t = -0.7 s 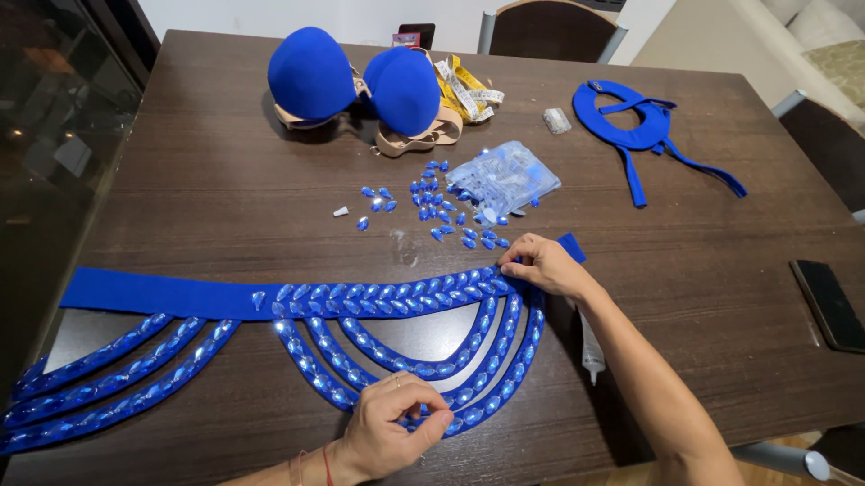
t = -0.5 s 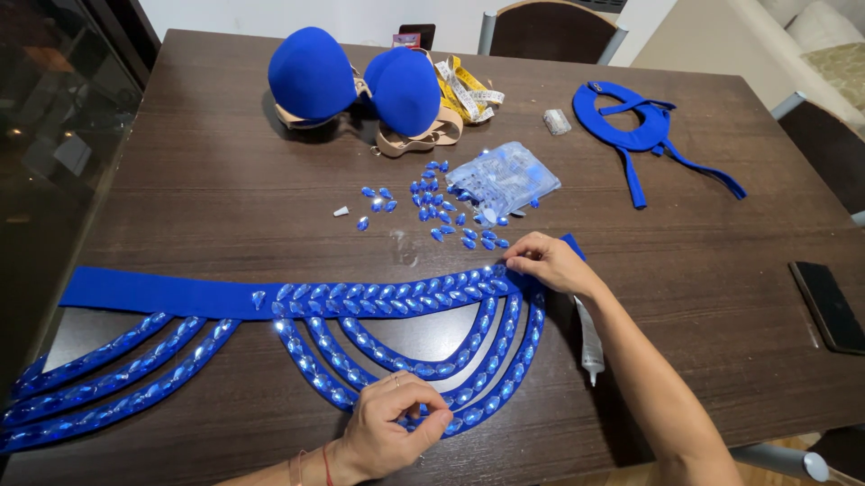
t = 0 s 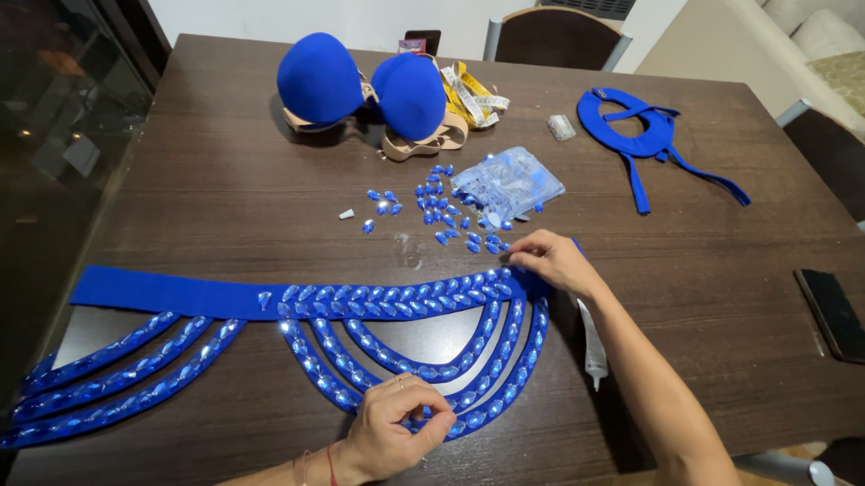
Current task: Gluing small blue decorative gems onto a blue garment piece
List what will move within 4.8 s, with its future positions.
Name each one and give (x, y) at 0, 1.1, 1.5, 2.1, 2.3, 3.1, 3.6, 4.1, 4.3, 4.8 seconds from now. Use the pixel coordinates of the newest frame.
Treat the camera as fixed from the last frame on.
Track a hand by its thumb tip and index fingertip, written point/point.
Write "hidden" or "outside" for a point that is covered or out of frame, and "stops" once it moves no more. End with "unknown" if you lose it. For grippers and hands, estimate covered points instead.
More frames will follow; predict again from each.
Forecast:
glue tube: (593, 348) (593, 348) (593, 348) (593, 348) (606, 334) (576, 312) (579, 357) (567, 378) (568, 382) (569, 387)
small blue gem: hidden (508, 227) (467, 409) (405, 299) (417, 310) (366, 387) (468, 344) stops
blue gem-covered belt with loops: (343, 302) (343, 302) (343, 302) (343, 302) (345, 305) (307, 336) stops
left hand: (451, 410)/(445, 415) (452, 398)/(421, 406) (475, 419)/(475, 411) (408, 308)/(403, 297) (425, 312)/(416, 299) (367, 399)/(366, 387) (467, 355)/(470, 337) (475, 363)/(475, 342) stops
right hand: (512, 259)/(509, 253) (518, 229)/(517, 217) (485, 424)/(478, 417) (576, 332)/(624, 299) (583, 336)/(620, 300) (557, 312)/(558, 296) (526, 346)/(541, 324) (515, 350)/(529, 341) (519, 351)/(530, 349) (519, 354)/(529, 351)

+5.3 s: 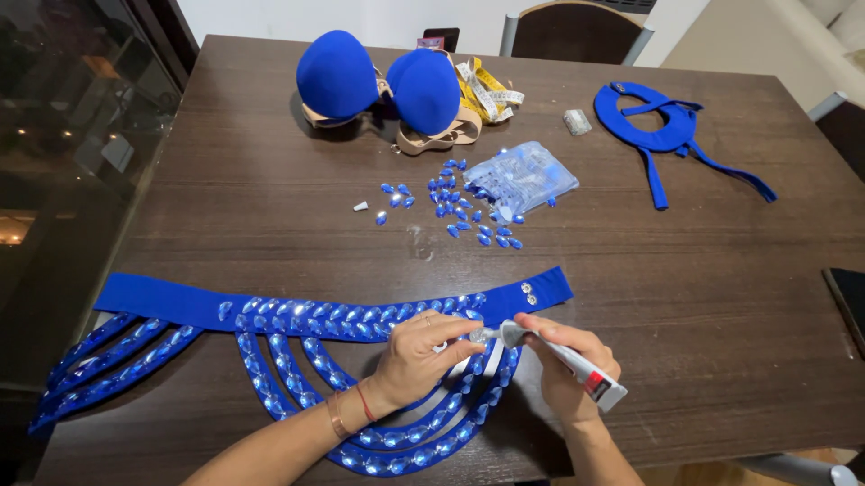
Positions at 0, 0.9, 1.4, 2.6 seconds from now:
glue tube: (570, 360) (609, 317) stops
small blue gem: (480, 335) (483, 331) (501, 341) (494, 315)
left hand: (480, 348)/(479, 326) (485, 344)/(482, 327) (495, 349)/(498, 335) (478, 337)/(491, 303)
right hand: (530, 339)/(542, 335) (594, 317)/(652, 276) (499, 350)/(517, 341) (498, 327)/(497, 300)

